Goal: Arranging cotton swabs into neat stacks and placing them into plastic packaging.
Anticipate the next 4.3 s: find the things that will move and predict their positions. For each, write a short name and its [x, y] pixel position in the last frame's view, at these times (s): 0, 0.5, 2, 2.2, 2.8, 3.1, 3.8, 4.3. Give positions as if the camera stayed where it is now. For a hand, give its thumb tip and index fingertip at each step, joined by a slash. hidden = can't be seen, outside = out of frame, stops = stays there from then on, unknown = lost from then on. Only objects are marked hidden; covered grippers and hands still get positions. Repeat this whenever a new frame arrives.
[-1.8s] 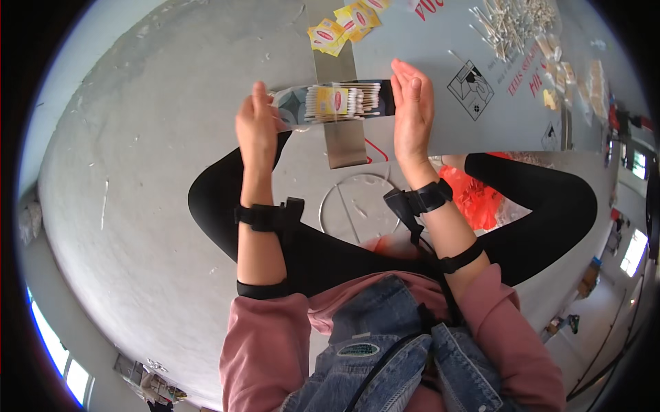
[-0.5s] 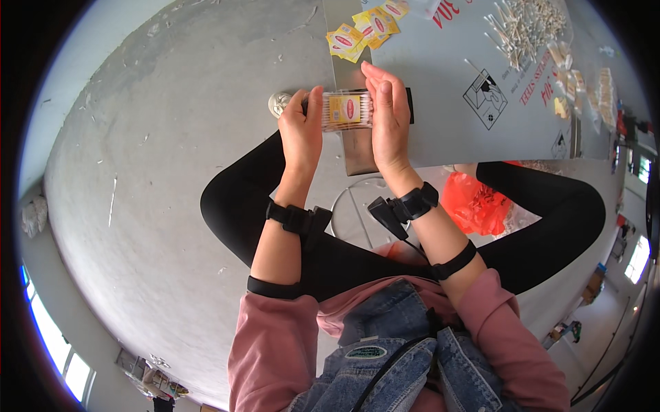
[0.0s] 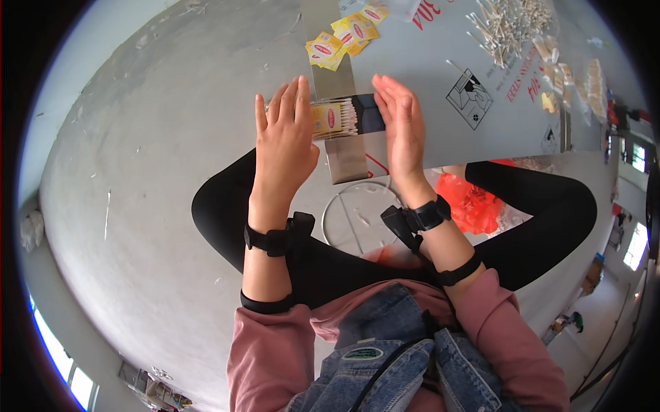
batch of wooden cotton swabs: hidden hidden [448, 61] [443, 59] [444, 71] [434, 75] [439, 77] [448, 84]
left hand: [303, 130]/[307, 80] [301, 128]/[306, 85] [423, 82]/[419, 78] [421, 80]/[412, 75] [419, 96]/[419, 93] [428, 98]/[429, 95] [404, 61]/[403, 61] [438, 106]/[440, 71]
right hand: [410, 96]/[385, 77] [417, 113]/[418, 96] [432, 110]/[437, 93] [433, 110]/[437, 91] [468, 58]/[469, 56] [441, 70]/[438, 67] [472, 87]/[472, 79] [483, 102]/[485, 99]

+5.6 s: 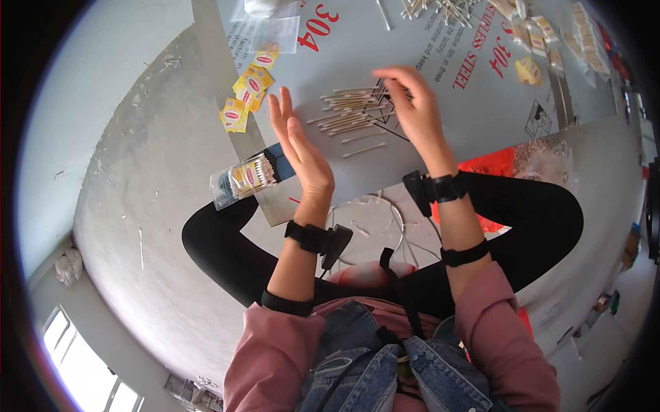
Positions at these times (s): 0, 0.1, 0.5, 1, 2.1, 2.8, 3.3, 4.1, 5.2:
batch of wooden cotton swabs: [351, 110] [351, 110] [351, 110] [353, 92] [357, 90] [351, 114] [354, 102] [351, 111] [351, 111]
single wooden cotton swab: hidden hidden hidden hidden [322, 65] [323, 86] [329, 91] stops
left hand: [290, 115]/[270, 92] [304, 110]/[284, 86] [342, 138]/[300, 104] [388, 139]/[351, 94] [390, 93]/[352, 50] [309, 90]/[310, 72] [373, 159]/[365, 111] [213, 342]/[186, 347] [201, 239]/[179, 223]
right hand: [380, 87]/[368, 81] [402, 81]/[394, 71] [437, 97]/[422, 79] [420, 96]/[423, 84] [458, 78]/[443, 61] [412, 67]/[412, 64] [418, 59]/[415, 59] [409, 87]/[412, 74] [356, 93]/[350, 86]

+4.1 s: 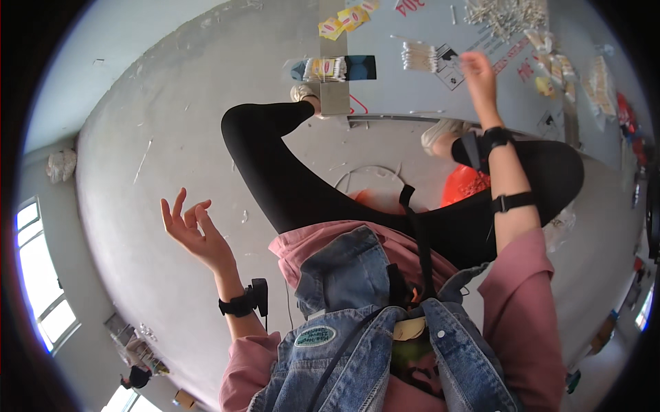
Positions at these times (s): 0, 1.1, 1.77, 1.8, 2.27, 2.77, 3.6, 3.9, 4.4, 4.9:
single wooden cotton swab: hidden hidden [285, 89] [285, 89] [302, 88] hidden hidden hidden hidden hidden
single wooden cotton swab: hidden hidden [327, 156] [327, 156] [327, 156] [327, 156] hidden hidden hidden [390, 157]
left hand: [198, 207]/[164, 198] [250, 100]/[235, 83] [258, 112]/[255, 113] [255, 114]/[254, 115] [268, 132]/[268, 128] [274, 135]/[273, 129] [290, 136]/[280, 134] [296, 125]/[287, 123] [264, 82]/[265, 88] [241, 113]/[247, 117]
right hand: [458, 62]/[461, 54] [426, 42]/[423, 37] [384, 146]/[384, 145] [385, 143]/[386, 142] [378, 126]/[386, 123] [346, 171]/[345, 169] [345, 175]/[343, 173] [344, 175]/[344, 174] [336, 177]/[337, 171] [398, 164]/[403, 159]

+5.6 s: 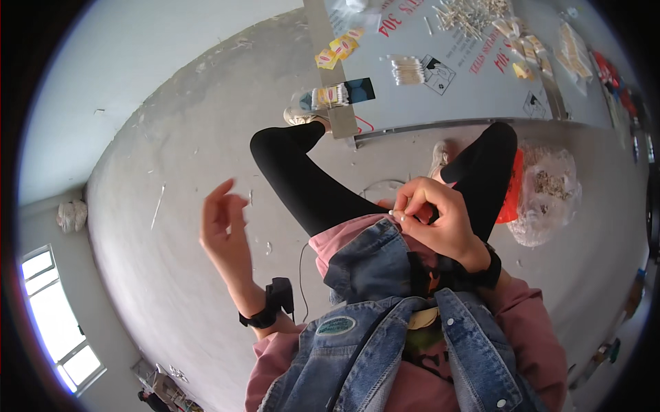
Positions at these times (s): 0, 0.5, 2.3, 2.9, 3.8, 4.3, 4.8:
single wooden cotton swab: hidden [367, 213] [447, 46] [434, 42] stops
single wooden cotton swab: [396, 214] [398, 203] [397, 48] hidden hidden hidden hidden
left hand: [234, 198]/[233, 182] [394, 228]/[391, 214] [394, 106]/[392, 84] [404, 70]/[397, 43] [423, 82]/[403, 57] unknown
right hand: [401, 218]/[414, 215] [396, 209]/[414, 205] [459, 56]/[456, 52] [416, 63]/[408, 54] [444, 53]/[433, 50] [451, 51]/[440, 46] [447, 39]/[425, 38]

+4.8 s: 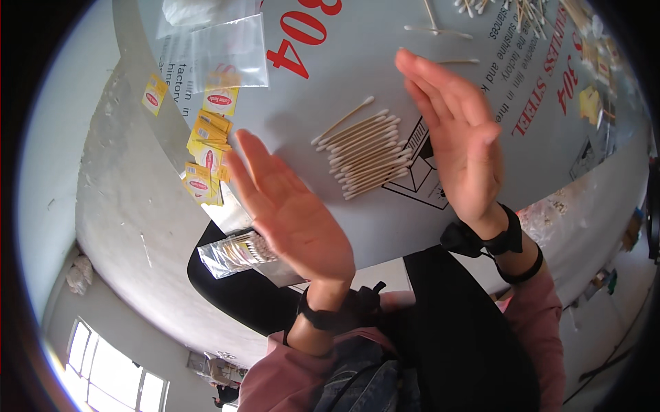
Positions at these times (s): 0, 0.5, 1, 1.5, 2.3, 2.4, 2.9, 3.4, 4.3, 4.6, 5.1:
left hand: [238, 219]/[223, 150] [247, 228]/[221, 151] [407, 206]/[358, 153] [394, 234]/[348, 195] [408, 242]/[386, 200] [418, 227]/[383, 176] [404, 229]/[346, 179] [369, 220]/[351, 196] stops
right hand: [506, 127]/[421, 56] [480, 136]/[413, 61] [426, 144]/[414, 133] [381, 160]/[372, 146] [524, 236]/[525, 230] [519, 217]/[518, 208] [443, 161]/[427, 160] [434, 166]/[426, 173] [431, 161]/[416, 162] [426, 164]/[410, 160] [423, 159]/[404, 153]

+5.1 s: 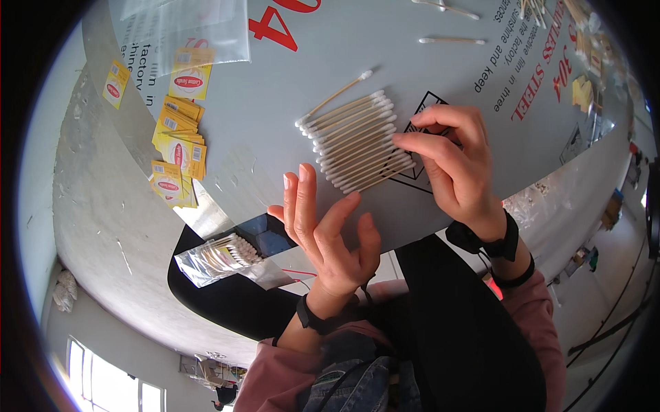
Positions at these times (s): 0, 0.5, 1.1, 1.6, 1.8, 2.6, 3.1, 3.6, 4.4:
batch of wooden cotton swabs: [358, 142] [358, 142] [358, 142] [365, 140] [365, 149] [375, 137] [351, 152] [325, 246] [305, 221]
small bunch of cotton swabs: hidden hidden hidden [345, 112] [336, 117] [437, 65] stops
left hand: [360, 210]/[346, 192] [361, 212]/[345, 192] [360, 208]/[347, 190] [398, 192]/[356, 135] [397, 187]/[354, 136] [413, 172]/[365, 116] [389, 171]/[351, 123] [270, 278]/[217, 195] [267, 269]/[233, 178]
right hand: [420, 144]/[403, 138] [416, 144]/[397, 125] [408, 143]/[393, 116] [413, 142]/[404, 104] [385, 105]/[367, 89] [557, 165]/[567, 151] [556, 380]/[567, 379] [439, 175]/[397, 113] [301, 166]/[304, 122]

